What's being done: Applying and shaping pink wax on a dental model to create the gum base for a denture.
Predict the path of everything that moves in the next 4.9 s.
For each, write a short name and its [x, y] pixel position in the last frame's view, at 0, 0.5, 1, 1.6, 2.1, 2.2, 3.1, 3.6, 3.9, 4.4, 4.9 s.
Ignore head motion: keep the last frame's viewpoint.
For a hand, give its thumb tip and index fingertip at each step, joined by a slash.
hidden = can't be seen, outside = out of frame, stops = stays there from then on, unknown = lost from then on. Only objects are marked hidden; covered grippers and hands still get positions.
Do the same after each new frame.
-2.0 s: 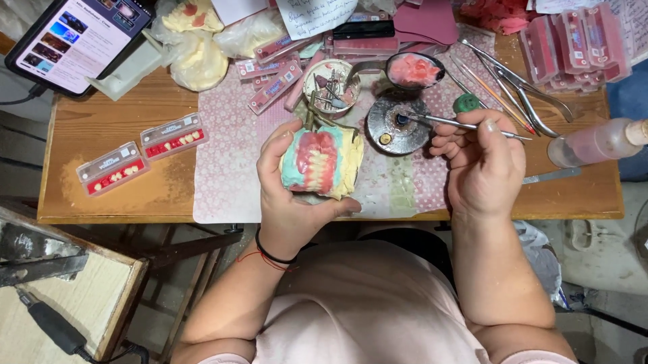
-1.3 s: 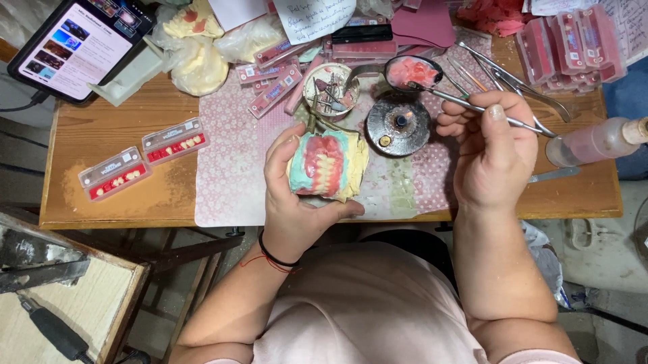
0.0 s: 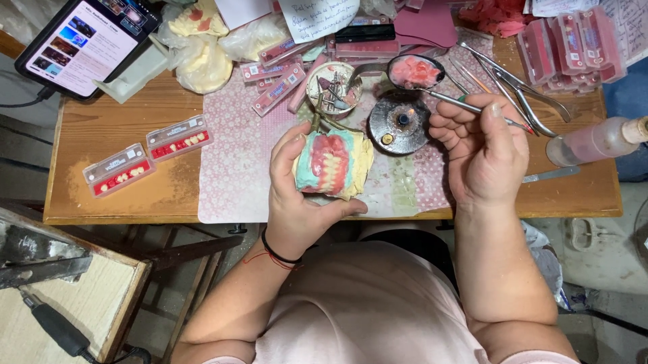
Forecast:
metal wax knife: [475, 109] [464, 120] [463, 121] [421, 158] [408, 164] [407, 163] [416, 182] [496, 109] [487, 110] [482, 107] [477, 102]
right hand: [491, 104]/[469, 102] [487, 118]/[468, 117] [487, 118]/[469, 116] [454, 150]/[432, 150] [431, 166]/[415, 159] [431, 167]/[415, 161] [435, 190]/[424, 180] [511, 107]/[499, 101] [498, 108]/[484, 103] [495, 102]/[481, 100] [507, 99]/[481, 96]

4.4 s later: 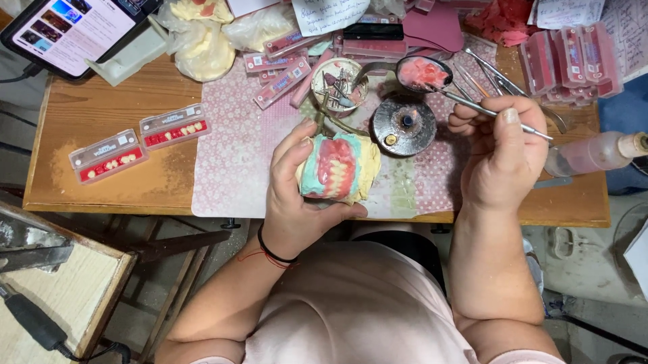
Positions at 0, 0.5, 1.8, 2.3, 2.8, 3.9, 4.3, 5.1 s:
metal wax knife: [491, 113] [484, 108] [434, 158] [426, 165] [426, 168] [424, 194] [426, 197] [431, 199]
right hand: [505, 109]/[490, 106] [515, 106]/[489, 102] [471, 148]/[446, 152] [454, 161]/[433, 158] [454, 165]/[435, 163] [444, 203]/[429, 192] [445, 208]/[431, 197] [449, 210]/[433, 200]

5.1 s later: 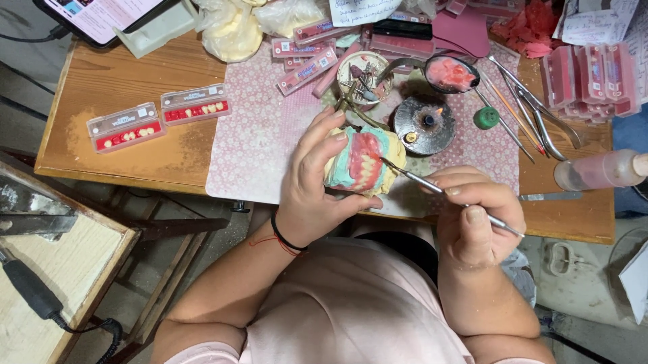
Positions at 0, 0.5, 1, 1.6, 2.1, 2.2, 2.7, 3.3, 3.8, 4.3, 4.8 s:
metal wax knife: [452, 197] [450, 204] [442, 226] [432, 226] [459, 218] [484, 169] [494, 141] [491, 142] [480, 157] [444, 194] [449, 206]
right hand: [471, 209]/[453, 199] [465, 217]/[444, 203] [450, 251]/[436, 219] [439, 253]/[425, 223] [475, 231]/[448, 211] [502, 165]/[477, 159] [509, 133]/[494, 133] [506, 133]/[489, 135] [501, 156]/[481, 151] [460, 202]/[442, 194] [464, 212]/[445, 205]

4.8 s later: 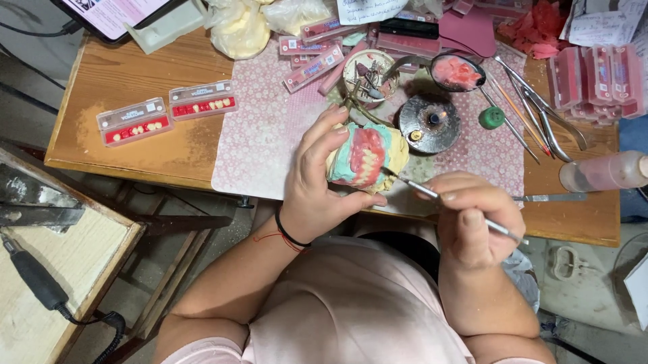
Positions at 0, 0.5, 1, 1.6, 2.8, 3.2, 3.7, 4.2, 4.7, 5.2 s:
metal wax knife: [453, 204] [497, 178] [527, 119] [521, 118] [494, 126] [463, 169] [447, 182] [456, 174] [444, 169] [450, 179]
right hand: [467, 210]/[448, 203] [501, 153]/[484, 163] [541, 111]/[523, 112] [534, 110]/[517, 109] [519, 122]/[500, 123] [496, 162]/[471, 166] [467, 181]/[448, 179] [479, 174]/[457, 171] [475, 165]/[443, 161] [475, 179]/[444, 172]

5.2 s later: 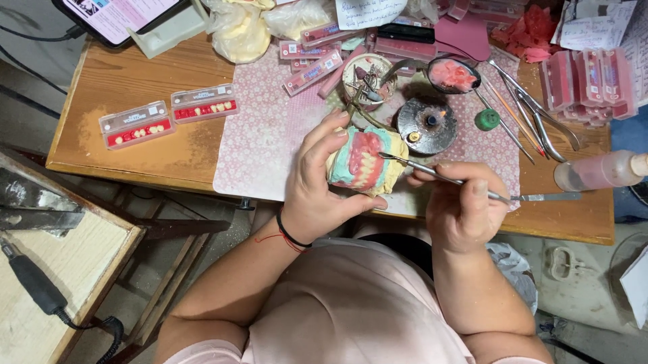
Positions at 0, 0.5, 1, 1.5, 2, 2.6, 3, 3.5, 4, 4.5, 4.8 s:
denture model on articulator: [367, 159] [367, 159] [368, 159] [369, 159] [369, 160] [369, 160] [368, 159] [356, 154] [366, 204] [373, 196] [369, 191]
metal wax knife: [449, 180] [442, 214] [431, 232] [430, 235] [426, 238] [425, 233] [514, 126] [478, 156] [433, 168] [445, 175] [454, 176]
left hand: [386, 202]/[342, 137] [387, 203]/[343, 137] [384, 205]/[343, 138] [385, 199]/[346, 138] [385, 199]/[345, 141] [384, 201]/[346, 140] [385, 203]/[344, 137] [379, 196]/[333, 129] [360, 251]/[343, 182] [356, 244]/[370, 162] [363, 252]/[365, 144]
right hand: [473, 179]/[443, 173] [459, 241]/[430, 207] [433, 262]/[421, 220] [418, 262]/[414, 217] [412, 265]/[409, 219] [412, 263]/[408, 216] [528, 120]/[502, 112] [456, 183]/[461, 167] [391, 224]/[424, 190] [377, 227]/[427, 205] [374, 230]/[428, 197]

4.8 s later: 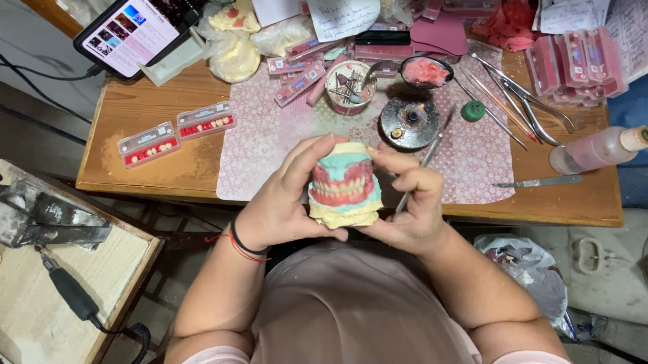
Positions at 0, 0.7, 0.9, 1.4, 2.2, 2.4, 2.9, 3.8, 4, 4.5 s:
denture model on articulator: [344, 186] [322, 144] [342, 151] [355, 146] [358, 144] [359, 144] [360, 146] [366, 160] stops
metal wax knife: [423, 166] [476, 131] [475, 128] [503, 113] [496, 105] [494, 103] [483, 108] [476, 129] [465, 148] [468, 149]
left hand: [343, 243]/[333, 142] [286, 151]/[306, 121] [300, 140]/[321, 112] [316, 132]/[332, 110] [322, 129]/[336, 109] [323, 129]/[337, 109] [325, 132]/[340, 109] [330, 144]/[347, 114] stops
right hand: [356, 222]/[400, 187] [479, 124]/[462, 116] [476, 121]/[467, 120] [520, 108]/[504, 109] [501, 94]/[490, 97] [500, 94]/[489, 95] [506, 100]/[483, 103] [507, 122]/[481, 122] [484, 142]/[466, 144] [482, 146]/[467, 144]

